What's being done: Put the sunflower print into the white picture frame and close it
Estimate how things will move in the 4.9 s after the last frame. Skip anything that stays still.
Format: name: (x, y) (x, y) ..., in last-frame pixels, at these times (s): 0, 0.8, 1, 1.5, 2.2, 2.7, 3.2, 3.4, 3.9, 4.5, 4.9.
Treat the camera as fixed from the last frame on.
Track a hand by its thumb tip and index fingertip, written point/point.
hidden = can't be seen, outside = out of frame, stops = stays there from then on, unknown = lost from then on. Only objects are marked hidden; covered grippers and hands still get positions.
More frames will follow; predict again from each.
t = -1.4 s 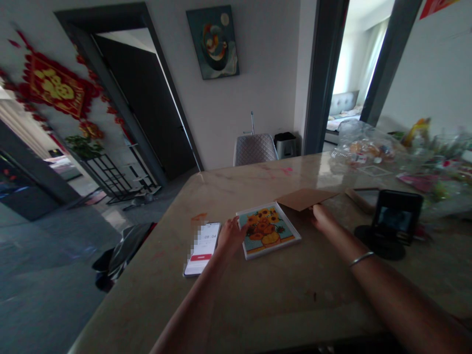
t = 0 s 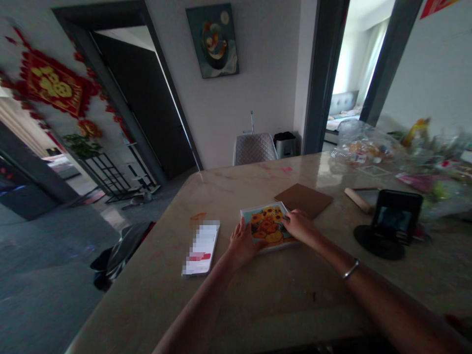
sunflower print: (268, 225) (265, 222) (265, 220) (266, 214) (256, 212) (257, 219) (263, 218) (265, 219) (266, 225) stops
left hand: (265, 242)/(254, 221) (266, 241)/(254, 222) (266, 241)/(254, 222) (262, 229)/(258, 217) (266, 224)/(268, 214) (256, 223)/(256, 217) (253, 221)/(250, 215) (248, 222)/(243, 212) (245, 223)/(240, 210) (244, 227)/(242, 217) (244, 227)/(242, 219)
right hand: (282, 220)/(285, 220) (273, 224)/(276, 220) (270, 221)/(269, 214) (281, 211)/(276, 197) (266, 227)/(256, 219) (278, 211)/(275, 203) (284, 211)/(282, 205) (285, 213)/(283, 208) (284, 219)/(285, 211) (283, 221)/(283, 213) (281, 223)/(281, 223)

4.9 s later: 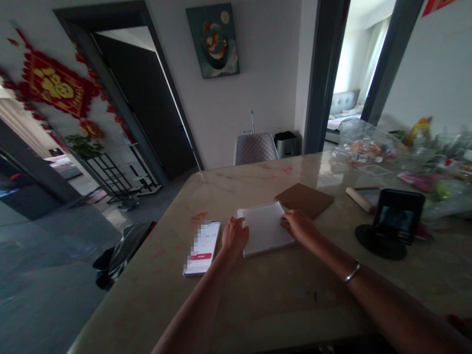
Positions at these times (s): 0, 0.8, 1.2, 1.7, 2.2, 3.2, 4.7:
brown backing board: (305, 200) (305, 200) (305, 200) (305, 200) (302, 198) (302, 198) (268, 214)
right hand: (282, 223)/(282, 222) (284, 222)/(283, 218) (291, 213)/(291, 211) (308, 207)/(314, 201) (308, 203)/(312, 201) (297, 210)/(301, 204) (293, 209)/(291, 211)

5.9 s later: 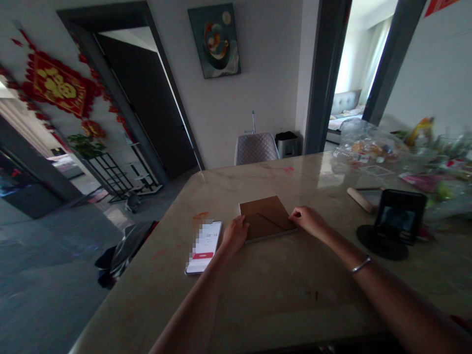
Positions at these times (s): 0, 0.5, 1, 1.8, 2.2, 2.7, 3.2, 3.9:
left hand: (247, 224)/(245, 216) (254, 234)/(247, 217) (253, 234)/(248, 217) (253, 227)/(252, 217) (252, 226)/(251, 217) (248, 219)/(237, 195) (243, 222)/(236, 200) (248, 227)/(243, 211)
right hand: (290, 217)/(292, 221) (290, 218)/(283, 214) (287, 223)/(283, 214) (288, 221)/(285, 216) (289, 219)/(285, 218) (296, 211)/(288, 186) (301, 209)/(293, 187) (285, 218)/(284, 207)

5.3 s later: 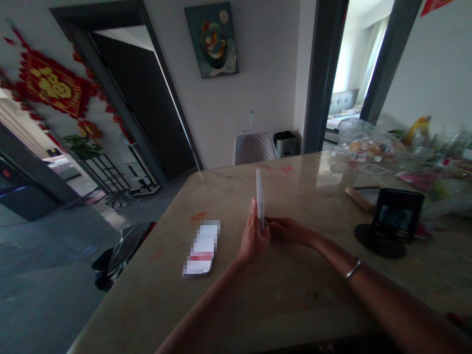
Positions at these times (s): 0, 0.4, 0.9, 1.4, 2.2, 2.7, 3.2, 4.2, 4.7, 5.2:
sunflower print: hidden (276, 207) (271, 217) (270, 218) (270, 219) (270, 219) (270, 219) (276, 203) hidden hidden
white picture frame: (260, 200) (277, 207) (271, 217) (271, 219) (270, 220) (270, 220) (270, 220) (278, 204) (265, 201) (269, 222)
left hand: (265, 228)/(253, 201) (268, 235)/(267, 209) (269, 242)/(271, 221) (272, 242)/(272, 229) (247, 205)/(253, 231) (239, 202)/(244, 226) unknown
right hand: (271, 222)/(262, 218) (298, 192)/(280, 195) (288, 211)/(285, 206) (288, 217)/(286, 211) (289, 197)/(286, 216) (293, 195)/(293, 218) (292, 196)/(294, 218) (284, 203)/(296, 182) (274, 220)/(267, 199) (260, 244)/(254, 222)

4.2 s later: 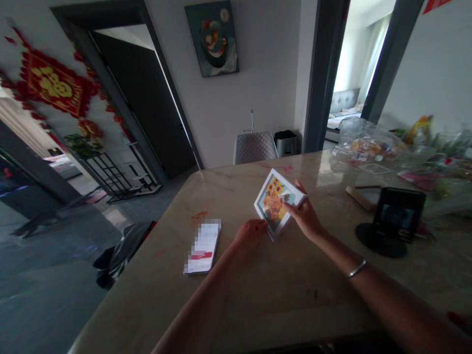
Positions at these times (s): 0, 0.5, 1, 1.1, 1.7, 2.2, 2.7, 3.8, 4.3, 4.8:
white picture frame: (279, 203) (266, 200) (270, 220) (270, 220) (269, 219) (270, 216) (269, 216) (272, 210) (273, 210) (264, 216)
brown backing board: hidden hidden (270, 218) (271, 219) (269, 217) (270, 214) (269, 215) (273, 209) (273, 209) (265, 214)
left hand: (267, 224)/(270, 230) (246, 207)/(259, 212) (249, 212)/(255, 211) (249, 212)/(255, 211) (249, 213)/(255, 212) (251, 215)/(258, 216) (251, 218)/(260, 214) (257, 223)/(260, 217) (257, 224)/(260, 216) (243, 211)/(253, 211)
right hand: (285, 202)/(297, 181) (275, 218)/(268, 197) (261, 243)/(255, 220) (266, 231)/(261, 215) (279, 219)/(272, 213) (280, 216)/(274, 212) (280, 216)/(274, 211) (283, 213)/(278, 211) (284, 212)/(277, 209) (278, 217)/(270, 211)

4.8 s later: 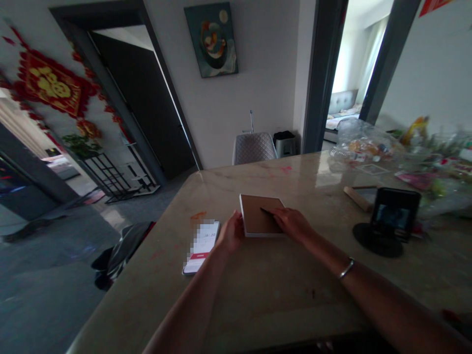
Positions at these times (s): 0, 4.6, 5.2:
brown backing board: (263, 214) (303, 196) (301, 200)
left hand: (241, 212)/(252, 211) (240, 220)/(239, 211) (243, 222)/(245, 213)
right hand: (276, 217)/(268, 212) (314, 200)/(313, 191) (280, 215)/(274, 211)

